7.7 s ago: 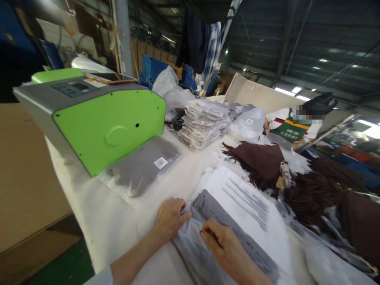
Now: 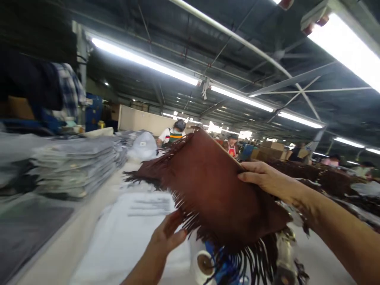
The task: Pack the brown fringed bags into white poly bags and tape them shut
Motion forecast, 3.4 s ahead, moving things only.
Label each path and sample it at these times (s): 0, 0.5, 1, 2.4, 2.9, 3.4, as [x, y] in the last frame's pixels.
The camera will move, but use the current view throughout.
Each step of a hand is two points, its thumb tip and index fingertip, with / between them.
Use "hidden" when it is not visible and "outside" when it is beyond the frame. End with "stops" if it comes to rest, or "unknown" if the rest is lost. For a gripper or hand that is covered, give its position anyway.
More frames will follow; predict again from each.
brown fringed bag: [217, 192] [157, 258] [137, 271] [74, 230] outside outside
left hand: [180, 225]/[176, 215] [137, 254]/[137, 239] [119, 262]/[121, 253] [80, 217]/[97, 195] outside outside
right hand: [235, 177]/[229, 178] [174, 234]/[170, 235] [153, 249]/[152, 255] [179, 263]/[179, 261] outside outside

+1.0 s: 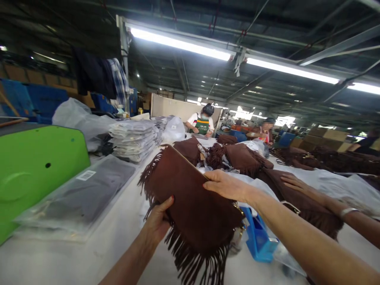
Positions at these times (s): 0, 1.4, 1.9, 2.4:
brown fringed bag: [191, 202] [157, 164] [170, 266] [174, 266]
left hand: [177, 197]/[176, 193] [160, 156]/[166, 146] outside/[203, 261] outside/[199, 264]
right hand: [205, 187]/[204, 192] [221, 205]/[219, 207] outside/[229, 277] [215, 260]/[218, 248]

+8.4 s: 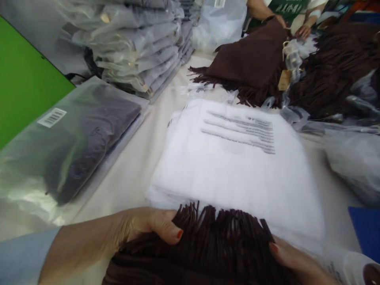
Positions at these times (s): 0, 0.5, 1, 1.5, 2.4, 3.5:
brown fringed bag: [208, 257] [205, 274] [203, 260] [200, 243] stops
white poly bag with printed text: [237, 162] [237, 162] [237, 162] [229, 164] [231, 162] [219, 181]

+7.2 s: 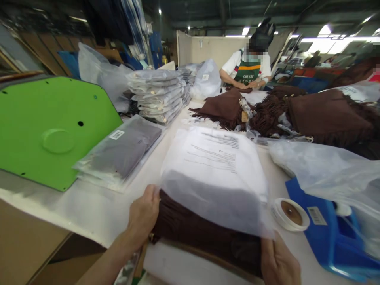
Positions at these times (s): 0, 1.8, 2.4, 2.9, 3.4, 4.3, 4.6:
brown fringed bag: [209, 226] [223, 207] [210, 196] [214, 187] [217, 190] [215, 186] [221, 179]
white poly bag with printed text: [214, 178] [222, 174] [215, 169] [218, 166] [222, 169] [222, 161] [222, 160]
left hand: [155, 190]/[157, 194] [188, 199]/[178, 169] [237, 230]/[247, 221] [239, 211]/[245, 204] [175, 178]/[178, 168] [173, 168]/[178, 173] [172, 172]/[176, 176]
right hand: [262, 231]/[254, 230] [260, 217]/[258, 225] [258, 222]/[259, 227] [261, 221]/[261, 224] [213, 220]/[205, 206] [212, 193]/[202, 177] [210, 182]/[205, 171]

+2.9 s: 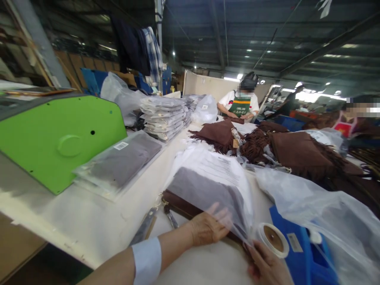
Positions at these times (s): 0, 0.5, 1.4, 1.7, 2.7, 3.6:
brown fringed bag: [205, 206] [207, 208] [205, 203] [211, 198] [207, 194] [208, 194]
left hand: [226, 231]/[233, 225] [171, 193]/[174, 183] [169, 183]/[173, 188] [168, 187]/[171, 191] [166, 200]/[167, 196] [154, 201]/[154, 200]
right hand: [246, 243]/[247, 248] [202, 237]/[195, 221] [203, 211]/[195, 194] [202, 201]/[198, 189] [185, 206]/[180, 203] [181, 210]/[178, 208]

